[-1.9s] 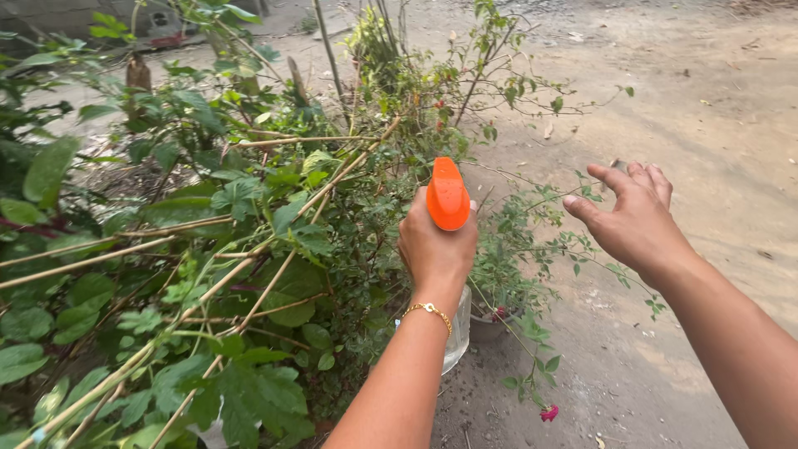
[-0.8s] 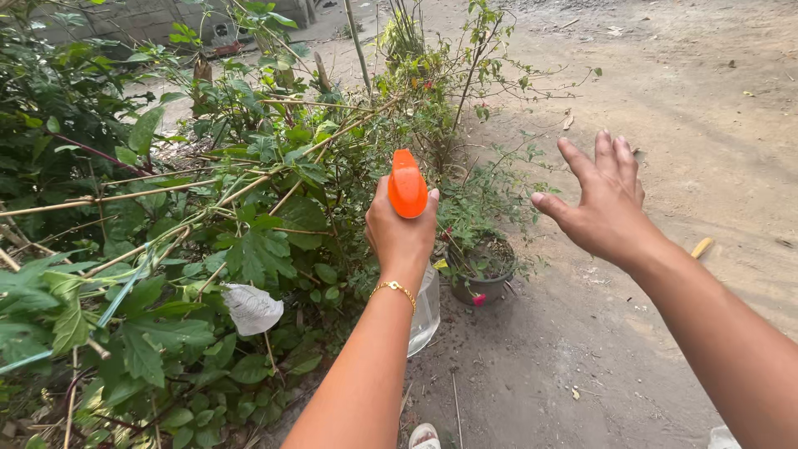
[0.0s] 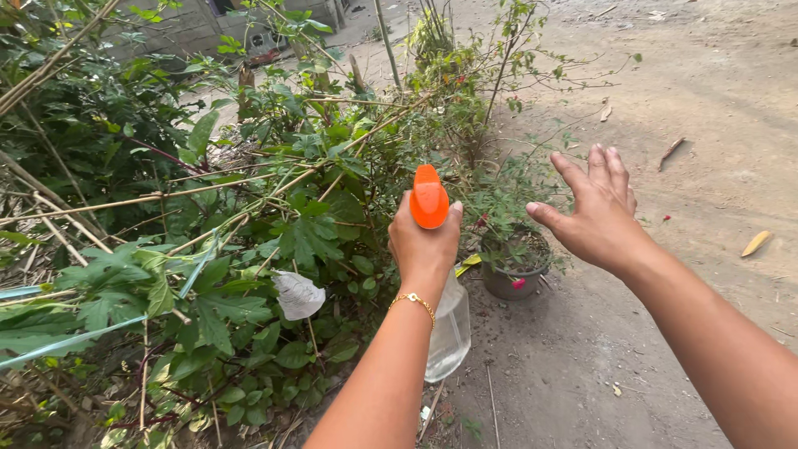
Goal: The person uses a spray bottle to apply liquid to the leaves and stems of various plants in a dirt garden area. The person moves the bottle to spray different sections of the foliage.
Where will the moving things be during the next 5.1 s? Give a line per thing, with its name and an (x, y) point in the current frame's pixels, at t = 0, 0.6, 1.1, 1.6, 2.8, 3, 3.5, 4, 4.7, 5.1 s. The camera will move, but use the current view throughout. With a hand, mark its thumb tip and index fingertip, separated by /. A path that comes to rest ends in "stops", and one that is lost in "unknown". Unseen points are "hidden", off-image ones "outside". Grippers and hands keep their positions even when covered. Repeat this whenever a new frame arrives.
clear spray bottle with orange top: (438, 277) (401, 312) (391, 295) (395, 283) (430, 298) (451, 300) (496, 296) (569, 318) (638, 335) (659, 335)
left hand: (460, 208)/(434, 205) (420, 240)/(396, 236) (413, 223)/(401, 221) (438, 242)/(413, 205) (379, 242)/(360, 226) (391, 245)/(369, 226) (422, 242)/(398, 220) (483, 247)/(450, 212) (538, 251)/(501, 210) (549, 248)/(507, 210)
right hand: (529, 212)/(554, 157) (458, 249)/(474, 197) (388, 269)/(394, 221) (388, 260)/(382, 219) (391, 234)/(392, 215) (407, 229)/(414, 218) (462, 219)/(470, 207) (534, 231)/(543, 216) (592, 243)/(601, 234) (603, 238)/(609, 239)

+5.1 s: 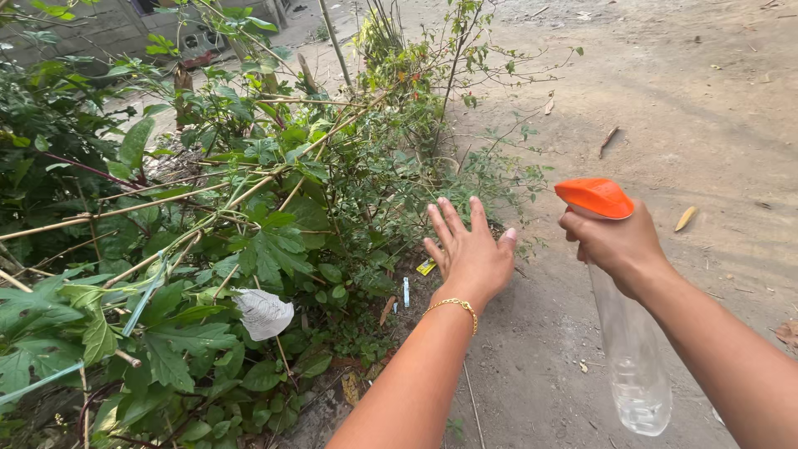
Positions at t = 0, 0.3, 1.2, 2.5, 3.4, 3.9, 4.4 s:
clear spray bottle with orange top: (618, 306) (615, 288) (602, 279) (619, 231) (672, 222) (677, 222) (639, 215)
left hand: (512, 233)/(470, 199) (516, 230)/(472, 198) (495, 220)/(454, 188) (510, 200)/(460, 177) (557, 188)/(509, 163) (568, 185)/(518, 158) (533, 193)/(482, 169)
right hand: (562, 219)/(567, 219) (565, 214)/(569, 205) (556, 201)/(559, 198) (568, 166)/(567, 162) (612, 164)/(614, 165) (614, 162)/(611, 160) (578, 162)/(576, 157)

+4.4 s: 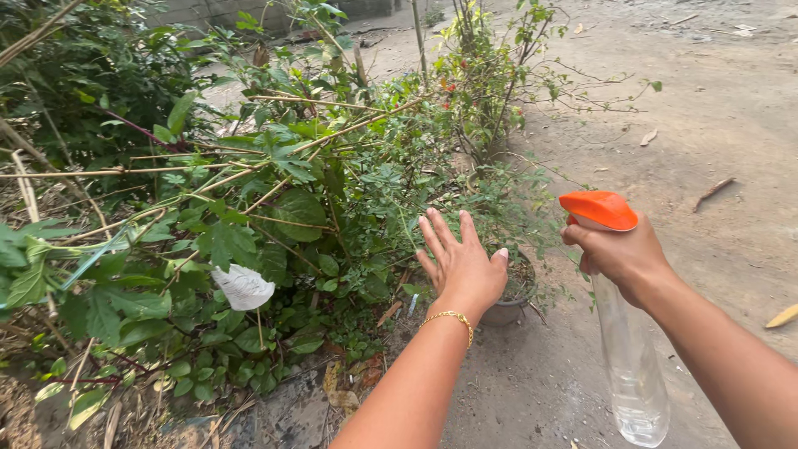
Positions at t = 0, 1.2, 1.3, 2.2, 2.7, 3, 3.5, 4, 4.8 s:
clear spray bottle with orange top: (621, 317) (588, 305) (595, 309) (672, 343) (668, 344) (678, 350) (630, 337) (618, 351) (676, 325)
left hand: (503, 254)/(459, 213) (477, 252)/(432, 209) (482, 251)/(438, 209) (532, 261)/(487, 212) (536, 261)/(491, 214) (529, 262)/(485, 215) unknown
right hand: (565, 233)/(569, 226) (530, 226)/(537, 218) (535, 226)/(543, 220) (615, 243)/(618, 242) (618, 250)/(622, 240) (616, 249)/(618, 243) (577, 245)/(584, 233) (565, 251)/(574, 236) (618, 231)/(618, 223)

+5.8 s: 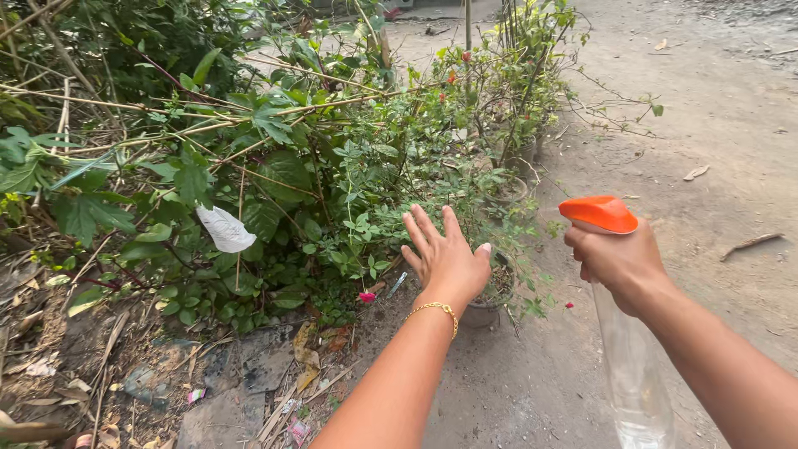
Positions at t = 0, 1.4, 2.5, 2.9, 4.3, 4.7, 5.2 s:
clear spray bottle with orange top: (623, 327) (604, 329) (575, 317) (641, 313) (677, 271) (670, 272) (682, 281)
left hand: (486, 250)/(442, 208) (472, 248)/(432, 203) (463, 257)/(417, 213) (504, 259)/(451, 216) (546, 247)/(487, 213) stops
right hand: (568, 236)/(571, 232) (558, 239)/(562, 237) (531, 234)/(537, 221) (581, 232)/(585, 229) (606, 205)/(609, 209) (609, 206)/(606, 196) (616, 211)/(614, 206)

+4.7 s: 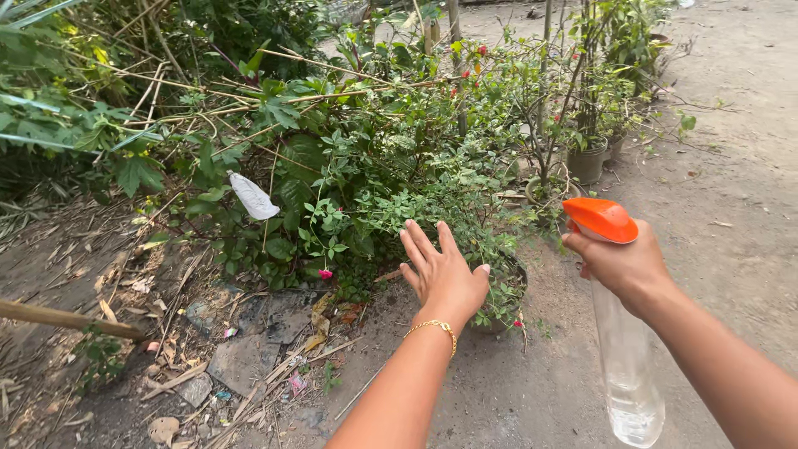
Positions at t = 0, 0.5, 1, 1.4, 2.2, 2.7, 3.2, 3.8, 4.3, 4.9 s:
clear spray bottle with orange top: (620, 322) (628, 335) (610, 329) (584, 314) (618, 277) (614, 259) (645, 251) (670, 251) (657, 248) (614, 240)
left hand: (485, 270)/(436, 223) (483, 272)/(436, 223) (468, 261)/(422, 214) (463, 259)/(416, 214) (489, 247)/(434, 211) (494, 238)/(436, 204) (515, 229)/(456, 197) (538, 231)/(476, 199) (536, 234)/(476, 199) (514, 235)/(449, 196)
right hand: (565, 236)/(572, 224) (572, 242)/(577, 237) (548, 237)/(558, 237) (530, 229)/(542, 221) (550, 206)/(553, 196) (554, 197)/(554, 186) (577, 190)/(576, 186) (601, 189)/(601, 188) (586, 188)/(581, 178) (544, 183)/(541, 176)

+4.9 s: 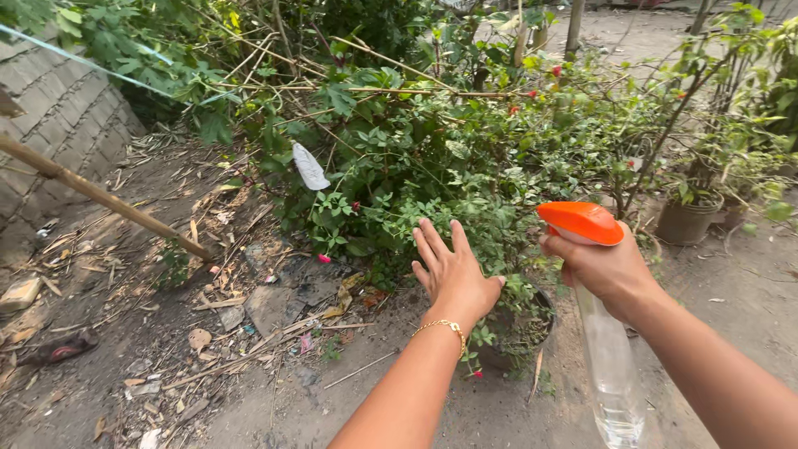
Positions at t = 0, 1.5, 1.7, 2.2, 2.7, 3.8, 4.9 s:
clear spray bottle with orange top: (602, 327) (487, 328) (474, 346) (461, 351) (484, 348) (531, 351) (549, 378)
left hand: (502, 282)/(449, 221) (522, 270)/(504, 256) (499, 291)/(493, 272) (479, 291)/(476, 280) (512, 265)/(490, 266) (550, 282)/(523, 275) (576, 301)/(538, 297)
right hand: (544, 239)/(548, 230) (618, 211)/(619, 213) (619, 210)/(630, 214) (600, 220)/(608, 222) (591, 215)/(588, 220) (635, 225)/(616, 228) (652, 232)/(641, 220)

